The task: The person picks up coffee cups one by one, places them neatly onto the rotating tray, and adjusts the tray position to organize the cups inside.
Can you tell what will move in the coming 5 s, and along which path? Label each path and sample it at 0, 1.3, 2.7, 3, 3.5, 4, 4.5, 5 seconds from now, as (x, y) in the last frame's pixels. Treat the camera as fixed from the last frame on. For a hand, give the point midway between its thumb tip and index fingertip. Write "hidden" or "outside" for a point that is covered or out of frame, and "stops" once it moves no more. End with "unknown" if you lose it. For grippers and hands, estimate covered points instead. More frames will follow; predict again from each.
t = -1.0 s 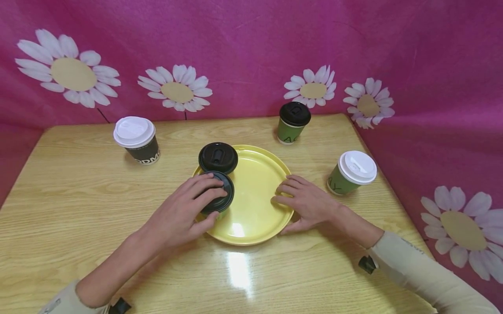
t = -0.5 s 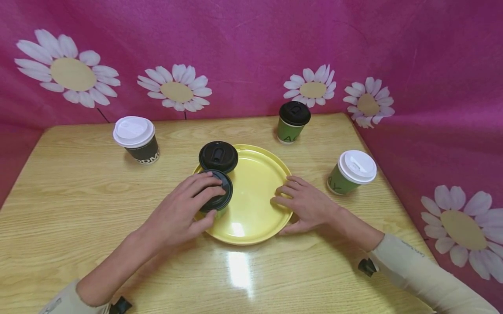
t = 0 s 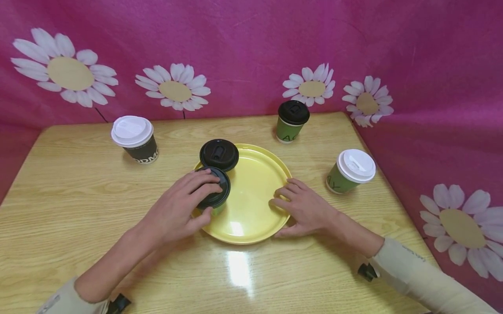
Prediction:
green coffee cup with black lid: (212, 191) (210, 185) (209, 180) (209, 179) (209, 176) stops
tan coffee cup with black lid: (220, 158) (225, 156) (230, 155) (231, 155) stops
left hand: (220, 198) (216, 193) (213, 187) (212, 186) (217, 184) (219, 179) stops
right hand: (275, 216) (271, 224) (266, 229) (264, 229) (263, 232) stops

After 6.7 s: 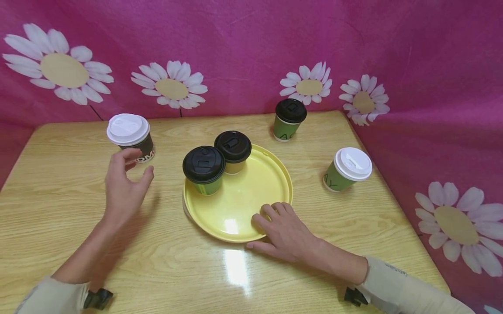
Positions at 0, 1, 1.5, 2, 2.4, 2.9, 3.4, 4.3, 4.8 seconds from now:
left hand: (153, 160) (137, 155) (137, 149) (134, 146) (133, 144) (133, 141) (136, 138) stops

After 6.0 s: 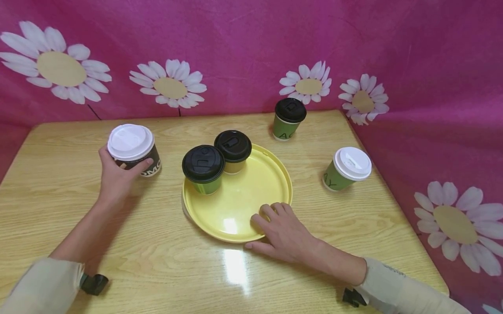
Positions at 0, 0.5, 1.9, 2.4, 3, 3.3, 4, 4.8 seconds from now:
black coffee cup with white lid: (135, 152) (135, 156) (132, 172) (138, 180) (147, 184) (150, 186) (164, 191) (187, 192)
left hand: (141, 149) (141, 152) (139, 170) (145, 179) (154, 183) (158, 185) (171, 191) (192, 192)

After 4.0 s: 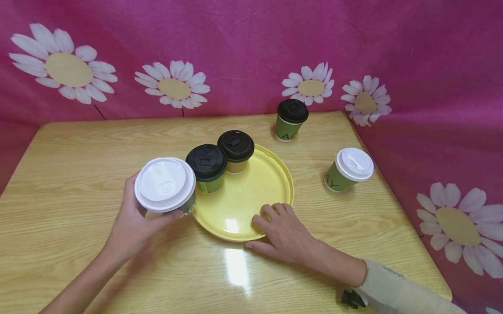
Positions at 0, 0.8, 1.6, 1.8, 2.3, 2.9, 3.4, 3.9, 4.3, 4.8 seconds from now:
black coffee cup with white lid: (167, 189) (190, 190) (202, 192) (204, 193) (209, 195) (215, 199) (216, 201) (216, 203) stops
left hand: (174, 189) (195, 190) (205, 192) (207, 193) (212, 195) (217, 199) (218, 200) (218, 201) stops

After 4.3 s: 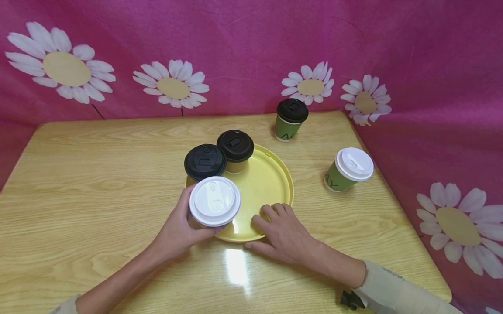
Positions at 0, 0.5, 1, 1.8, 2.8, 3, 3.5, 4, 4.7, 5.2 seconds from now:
left hand: (218, 203) (217, 204) (217, 204) (218, 205) (217, 205) (217, 204) (220, 203) (221, 202) (219, 203) (203, 202)

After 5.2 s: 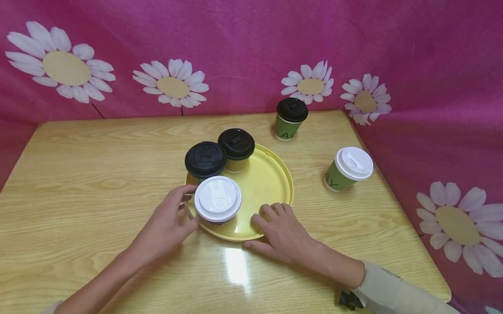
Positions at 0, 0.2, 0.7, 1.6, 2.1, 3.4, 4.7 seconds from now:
left hand: (203, 201) (197, 199) (189, 188) (223, 203) (231, 207) stops
right hand: (255, 233) (255, 233) (255, 233) (254, 233) (254, 234) (253, 232) (268, 204)

